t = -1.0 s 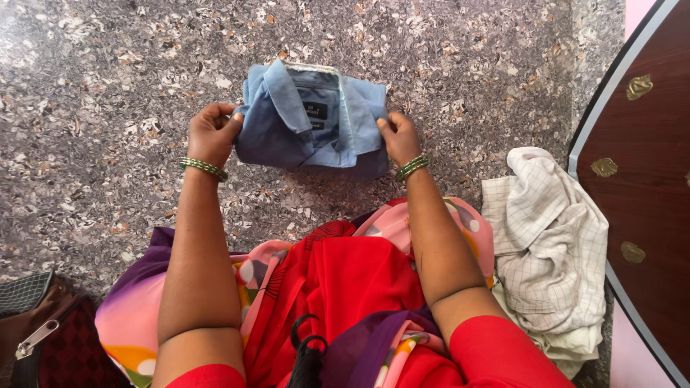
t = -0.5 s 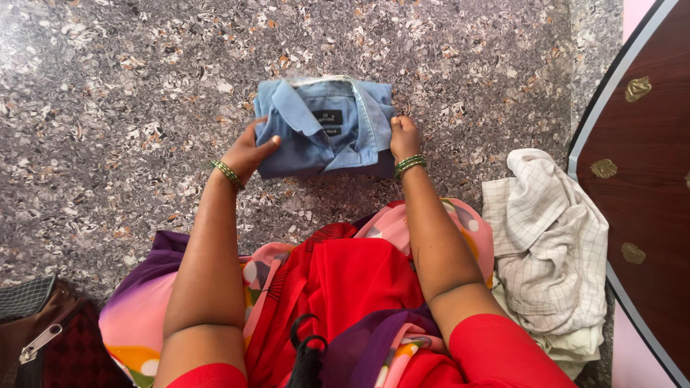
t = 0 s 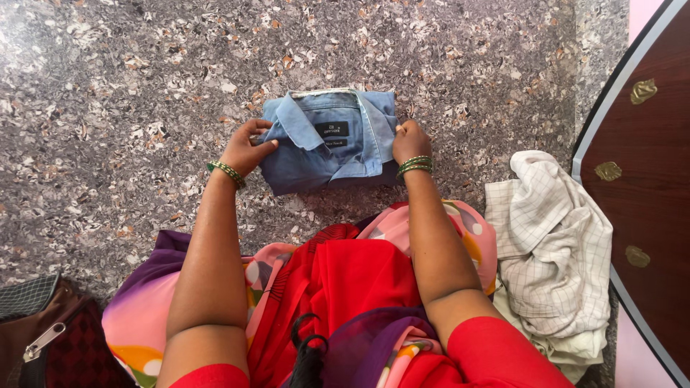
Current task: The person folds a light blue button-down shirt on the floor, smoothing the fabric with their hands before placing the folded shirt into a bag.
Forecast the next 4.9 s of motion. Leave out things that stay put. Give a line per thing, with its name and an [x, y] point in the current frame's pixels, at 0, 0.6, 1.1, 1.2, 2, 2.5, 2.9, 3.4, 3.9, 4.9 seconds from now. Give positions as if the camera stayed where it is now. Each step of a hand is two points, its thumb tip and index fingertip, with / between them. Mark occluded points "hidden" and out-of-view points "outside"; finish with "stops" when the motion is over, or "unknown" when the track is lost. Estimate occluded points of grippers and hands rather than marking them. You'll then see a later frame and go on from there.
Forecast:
light blue button-down shirt: [332, 141] [337, 144] [341, 144] [343, 142] [341, 144] [335, 155] [324, 161] [232, 219] outside outside
left hand: [276, 143]/[273, 131] [292, 143]/[288, 111] [300, 132]/[281, 105] [333, 154]/[326, 120] [304, 150]/[264, 124] [309, 158]/[301, 150] [300, 158]/[303, 145] [191, 261]/[186, 228] outside outside
right hand: [401, 127]/[402, 133] [316, 163]/[314, 132] [329, 154]/[328, 122] [328, 151]/[328, 120] [379, 132]/[421, 100] [360, 141]/[372, 122] [366, 151]/[357, 135] [294, 186]/[278, 135] outside outside

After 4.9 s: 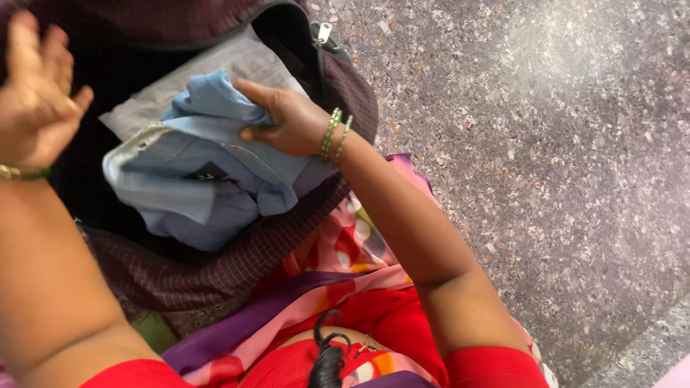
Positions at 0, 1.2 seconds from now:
light blue button-down shirt: [210, 167] [261, 160]
left hand: [78, 109]/[24, 42] [240, 155]/[225, 121]
right hand: [248, 132]/[239, 77] [235, 172]/[227, 143]

